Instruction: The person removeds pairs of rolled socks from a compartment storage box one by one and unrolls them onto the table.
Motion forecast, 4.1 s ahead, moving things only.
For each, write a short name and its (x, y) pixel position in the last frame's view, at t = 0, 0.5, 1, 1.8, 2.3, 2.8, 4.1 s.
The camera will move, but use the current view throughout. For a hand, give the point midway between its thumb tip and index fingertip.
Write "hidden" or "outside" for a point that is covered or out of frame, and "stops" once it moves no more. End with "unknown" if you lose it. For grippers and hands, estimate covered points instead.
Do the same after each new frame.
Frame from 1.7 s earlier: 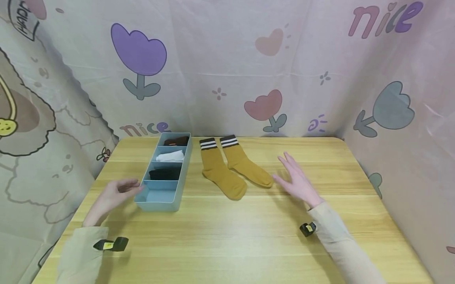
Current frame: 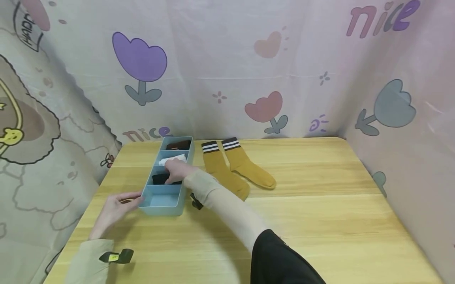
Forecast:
black sock: (161, 179) (160, 179) (159, 179) (158, 178) (159, 177) (160, 172) (250, 191)
black sock: (161, 179) (160, 179) (159, 179) (158, 178) (159, 177) (160, 172) (250, 191)
right hand: (159, 180) (160, 181) (155, 179) (151, 180) (151, 178) (152, 172) (242, 189)

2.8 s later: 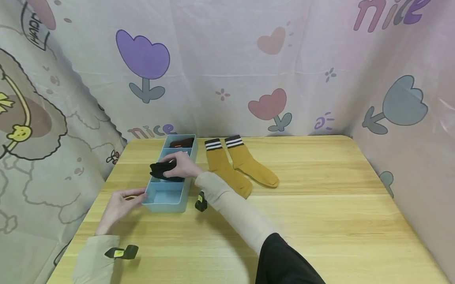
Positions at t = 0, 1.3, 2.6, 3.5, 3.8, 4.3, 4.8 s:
black sock: (163, 170) (251, 189) (284, 203) (293, 201) (294, 200) (299, 200) (301, 199)
black sock: (163, 170) (251, 189) (284, 203) (293, 201) (294, 200) (299, 200) (301, 199)
left hand: (139, 193) (139, 194) (270, 205) (281, 205) (284, 205) stops
right hand: (154, 169) (244, 188) (277, 202) (299, 201) (300, 197) (300, 196) (304, 186)

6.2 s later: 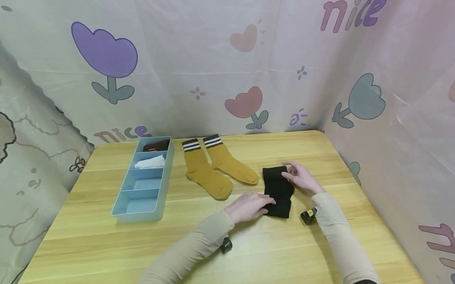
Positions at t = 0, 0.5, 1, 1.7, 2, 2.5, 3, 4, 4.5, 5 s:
black sock: (279, 192) (279, 192) (278, 189) (278, 188) (277, 186) (277, 185) (277, 185) (278, 184) (281, 185) (287, 187)
black sock: (279, 192) (279, 192) (278, 189) (278, 188) (277, 186) (277, 185) (277, 185) (278, 184) (281, 185) (287, 187)
right hand: (278, 170) (277, 175) (275, 164) (272, 165) (274, 160) (275, 156) (267, 158) (270, 159) (277, 161) (296, 165)

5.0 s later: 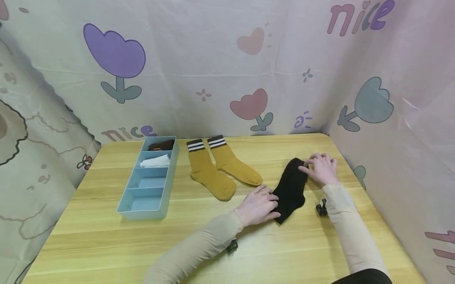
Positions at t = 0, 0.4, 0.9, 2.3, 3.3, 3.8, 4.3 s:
black sock: (291, 189) (294, 187) (301, 186) (281, 176) (271, 172) (269, 170) (268, 170)
black sock: (291, 189) (294, 187) (301, 186) (281, 176) (271, 172) (269, 170) (268, 170)
left hand: (274, 214) (275, 206) (276, 202) (259, 162) (253, 159) (249, 156) (248, 155)
right hand: (300, 168) (309, 173) (321, 176) (297, 194) (287, 191) (287, 187) (285, 187)

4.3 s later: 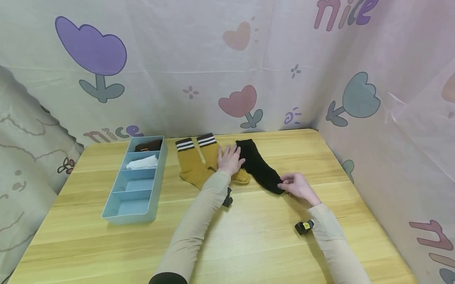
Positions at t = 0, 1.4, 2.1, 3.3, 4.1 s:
black sock: (259, 167) (268, 162) (282, 161) (278, 155) (278, 155)
left hand: (238, 153) (241, 142) (259, 141) (267, 161) unknown
right hand: (276, 184) (288, 178) (304, 178) (273, 186) (270, 182)

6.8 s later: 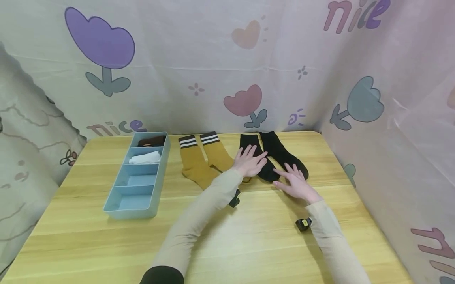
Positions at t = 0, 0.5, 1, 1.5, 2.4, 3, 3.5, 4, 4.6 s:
left hand: (263, 155) (249, 155) (233, 151) (200, 156) (97, 190) (101, 201) stops
right hand: (271, 177) (269, 174) (270, 172) (262, 173) (223, 169) (180, 162) (150, 154) (137, 153) (137, 160)

